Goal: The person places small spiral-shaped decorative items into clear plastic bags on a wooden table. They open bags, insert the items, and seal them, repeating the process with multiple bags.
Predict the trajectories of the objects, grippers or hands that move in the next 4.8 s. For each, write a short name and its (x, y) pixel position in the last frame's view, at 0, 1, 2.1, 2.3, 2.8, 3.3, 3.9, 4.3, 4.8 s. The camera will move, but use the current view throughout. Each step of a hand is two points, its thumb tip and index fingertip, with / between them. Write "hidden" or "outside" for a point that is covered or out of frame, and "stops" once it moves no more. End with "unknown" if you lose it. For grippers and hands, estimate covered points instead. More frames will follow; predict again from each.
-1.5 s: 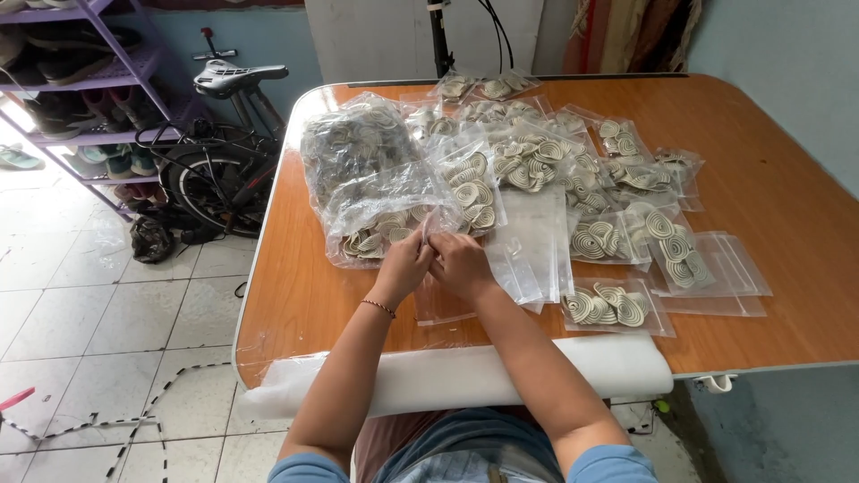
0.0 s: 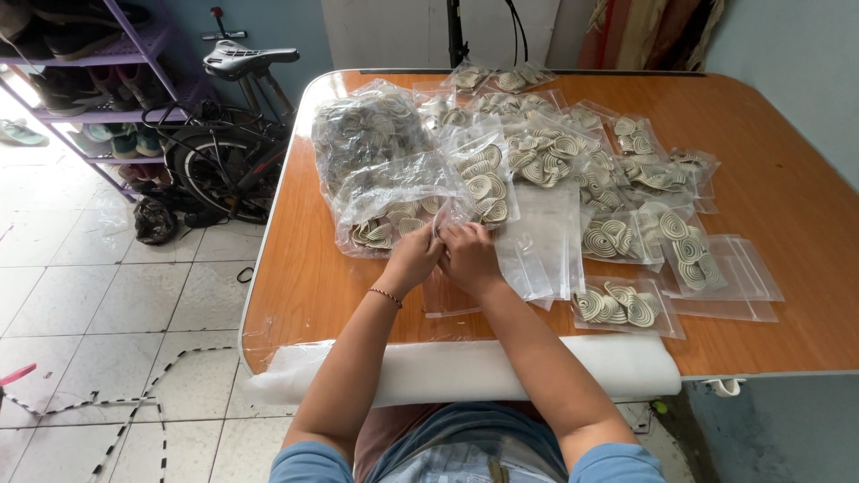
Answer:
empty clear plastic zip bag: (455, 209) (451, 212) (452, 210) (452, 209) (451, 208) (452, 200) (453, 206) (449, 193) (421, 192)
left hand: (443, 238)/(447, 217) (440, 241)/(442, 238) (440, 238)/(454, 216) (440, 239)/(455, 219) (442, 241)/(446, 235) (442, 224)/(441, 216) (445, 230)/(442, 225) (437, 219)/(435, 210) (416, 209)/(415, 198)
right hand: (438, 248)/(442, 241) (436, 250)/(441, 244) (442, 241)/(445, 238) (443, 242)/(445, 237) (440, 243)/(443, 237) (449, 227)/(452, 225) (445, 233)/(455, 233) (453, 225)/(451, 219) (458, 225)/(472, 197)

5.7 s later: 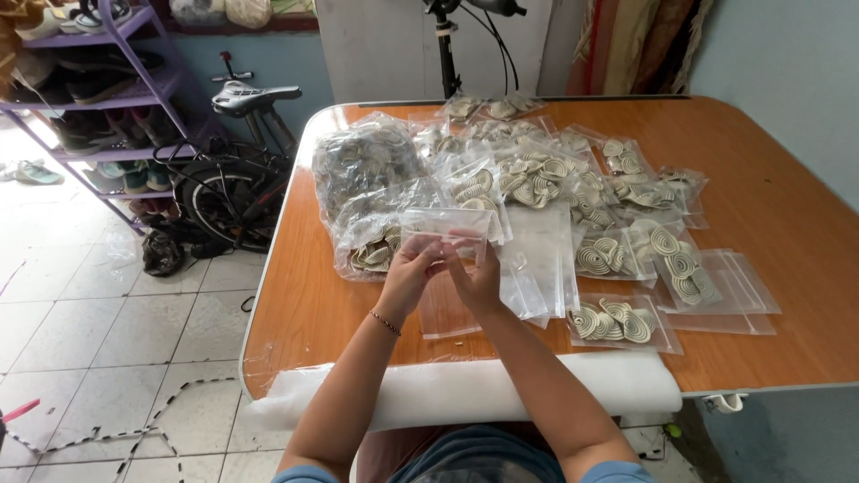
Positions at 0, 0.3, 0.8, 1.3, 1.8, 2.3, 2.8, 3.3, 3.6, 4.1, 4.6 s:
empty clear plastic zip bag: (446, 232) (457, 230) (467, 219) (462, 220) (460, 226) (461, 223) (460, 223) (450, 235) (450, 235) (449, 232) (443, 198)
left hand: (442, 244)/(439, 239) (451, 252)/(408, 221) (441, 253)/(444, 235) (436, 258)/(441, 253) (435, 257)/(450, 252) (434, 262)/(450, 245) (442, 254)/(447, 267) (436, 260)/(438, 272) (437, 261)/(441, 274) (430, 255)/(438, 261) (424, 245)/(427, 225)
right hand: (445, 249)/(454, 234) (455, 242)/(465, 235) (442, 245)/(452, 235) (438, 259)/(441, 260) (438, 266)/(439, 267) (440, 263)/(445, 268) (436, 260)/(449, 258) (436, 265)/(438, 264) (438, 267)/(439, 264) (441, 263)/(448, 269) (431, 258)/(442, 252)

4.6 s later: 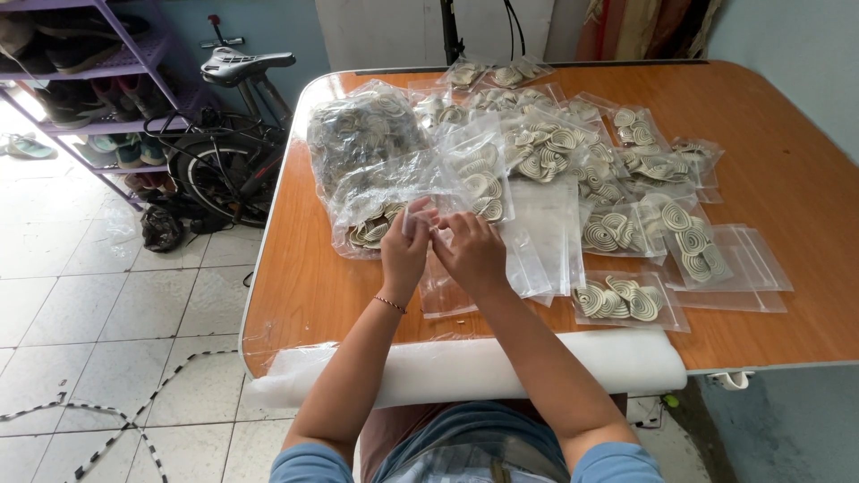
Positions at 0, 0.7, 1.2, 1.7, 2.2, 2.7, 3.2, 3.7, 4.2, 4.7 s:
empty clear plastic zip bag: (444, 172) (415, 155) (368, 143) (403, 149) (455, 148) (442, 194) (445, 172) (450, 199) (460, 207) (462, 206)
left hand: (425, 222)/(428, 200) (413, 223)/(397, 190) (400, 220)/(368, 191) (422, 227)/(396, 189) (470, 248)/(447, 194) (405, 205)/(370, 173) (390, 202)/(379, 183) (390, 206)/(394, 197) (401, 220)/(405, 210) (404, 221)/(405, 203)
right hand: (432, 235)/(444, 229) (430, 243)/(451, 248) (422, 251)/(412, 231) (430, 241)/(427, 207) (447, 226)/(476, 187) (506, 210)/(496, 214) (499, 192)/(502, 207) (511, 202)/(520, 209) (520, 203)/(529, 212) (515, 204)/(525, 215)

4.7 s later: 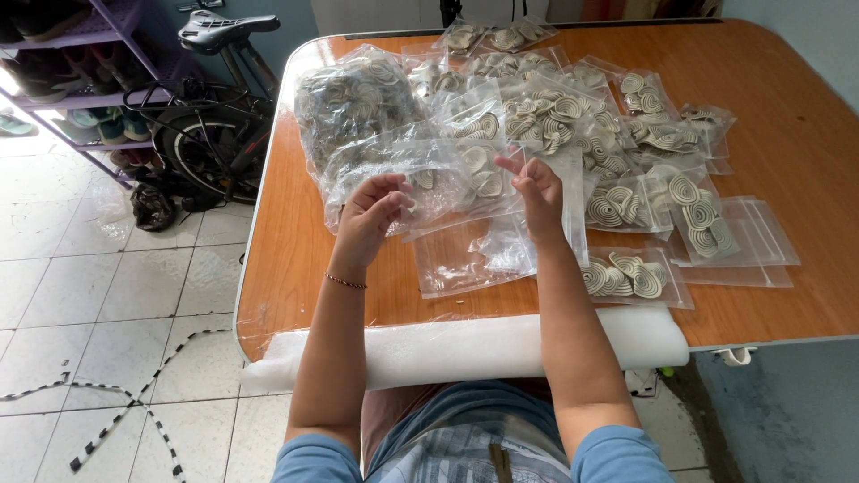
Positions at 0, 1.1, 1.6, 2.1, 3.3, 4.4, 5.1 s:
empty clear plastic zip bag: (459, 181) (418, 185) (419, 183) (430, 179) (425, 185) (420, 199) (443, 226)
left hand: (398, 198)/(399, 179) (364, 178)/(348, 171) (363, 173)/(349, 176) (371, 173)/(359, 181) (376, 180)/(364, 178) (355, 173)/(357, 181) (379, 216)/(385, 203)
right hand: (516, 178)/(527, 189) (464, 205)/(477, 212) (468, 204)/(478, 210) (478, 197)/(489, 205) (471, 194)/(457, 204) (472, 221)/(451, 201) (514, 235)/(478, 209)

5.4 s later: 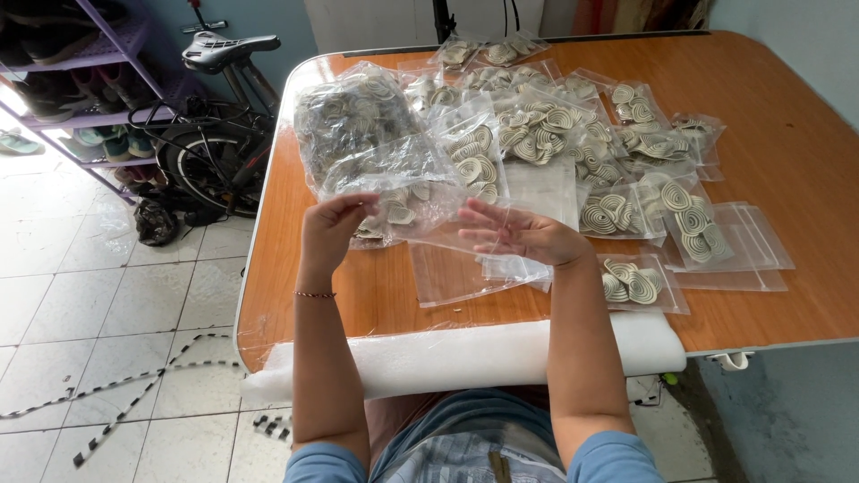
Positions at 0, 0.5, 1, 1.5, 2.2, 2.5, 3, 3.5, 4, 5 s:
empty clear plastic zip bag: (438, 219) (433, 207) (435, 216) (433, 213) (425, 194) (420, 184) (430, 175) (429, 177) (425, 186) (408, 196)
left hand: (369, 208)/(375, 196) (373, 198)/(374, 194) (362, 197)/(368, 196) (382, 213)/(365, 202) (363, 195)/(348, 196) (345, 203)/(354, 196) (370, 195)/(364, 190) (370, 190)/(355, 179) (371, 190)/(363, 186) (335, 183)/(341, 178)
right hand: (501, 231)/(468, 201) (499, 216)/(470, 193) (503, 234)/(471, 195) (494, 246)/(469, 194) (554, 168)/(489, 191) (503, 196)/(489, 185) (502, 197)/(503, 179) (486, 190)/(496, 189) (478, 196)/(492, 192) (457, 219)/(449, 214)

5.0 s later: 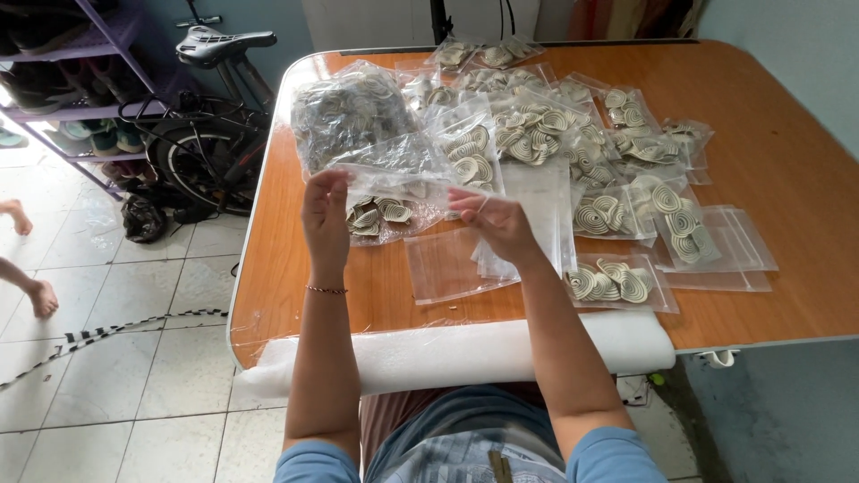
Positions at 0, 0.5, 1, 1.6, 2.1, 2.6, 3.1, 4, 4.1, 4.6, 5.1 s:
empty clear plastic zip bag: (409, 192) (418, 193) (420, 196) (430, 196) (437, 197) (436, 198) (440, 197) (438, 200) (438, 200) (439, 194) (446, 174)
left hand: (338, 178)/(344, 173) (360, 185)/(354, 175) (366, 189)/(356, 176) (375, 187)/(361, 190) (378, 189)/(370, 188) (386, 194)/(380, 195) (388, 196)/(381, 196) (394, 203)/(375, 193) (393, 201)/(374, 194) (389, 194)/(380, 192) (379, 187)/(375, 172)
right hand: (458, 216)/(450, 211) (485, 196)/(463, 195) (481, 200)/(463, 191) (486, 199)/(467, 197) (506, 192)/(483, 192) (504, 197)/(482, 198) (508, 193)/(485, 196) (491, 208)/(481, 207) (490, 207)/(481, 207) (488, 211)/(479, 205) (509, 196)/(500, 181)

